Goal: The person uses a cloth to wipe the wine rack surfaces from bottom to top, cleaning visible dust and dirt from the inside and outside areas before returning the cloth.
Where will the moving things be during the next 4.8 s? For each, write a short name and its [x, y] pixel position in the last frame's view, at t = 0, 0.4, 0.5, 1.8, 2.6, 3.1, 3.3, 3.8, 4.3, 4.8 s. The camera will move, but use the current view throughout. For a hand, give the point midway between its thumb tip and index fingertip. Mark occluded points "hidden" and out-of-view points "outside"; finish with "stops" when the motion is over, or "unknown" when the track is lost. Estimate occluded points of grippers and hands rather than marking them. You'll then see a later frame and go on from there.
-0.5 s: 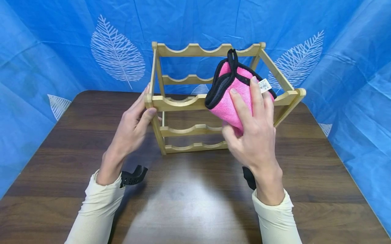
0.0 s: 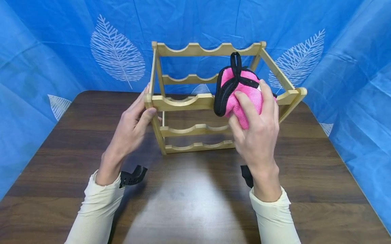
pink and gray cleaning cloth: [239, 92] [255, 93] [259, 92] [232, 93] [190, 97] [195, 97] [203, 97] [209, 97] [234, 93] [286, 84]
left hand: [156, 100] [157, 102] [157, 102] [156, 98] [157, 101] [157, 101] [157, 102] [156, 99] [154, 97] [149, 92]
right hand: [236, 102] [256, 98] [262, 96] [233, 102] [183, 110] [192, 110] [201, 109] [208, 111] [236, 103] [287, 87]

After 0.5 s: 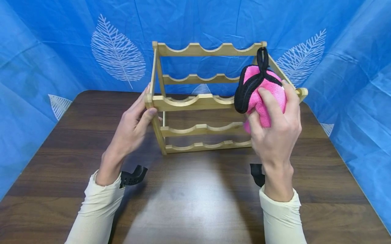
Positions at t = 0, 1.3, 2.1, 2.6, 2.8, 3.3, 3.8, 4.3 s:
pink and gray cleaning cloth: [260, 92] [233, 93] [191, 98] [196, 97] [204, 97] [210, 97] [235, 93] [287, 84]
left hand: [158, 102] [156, 98] [158, 101] [157, 101] [157, 102] [156, 99] [155, 97] [150, 92]
right hand: [263, 96] [234, 103] [184, 110] [193, 110] [202, 109] [209, 111] [237, 104] [288, 88]

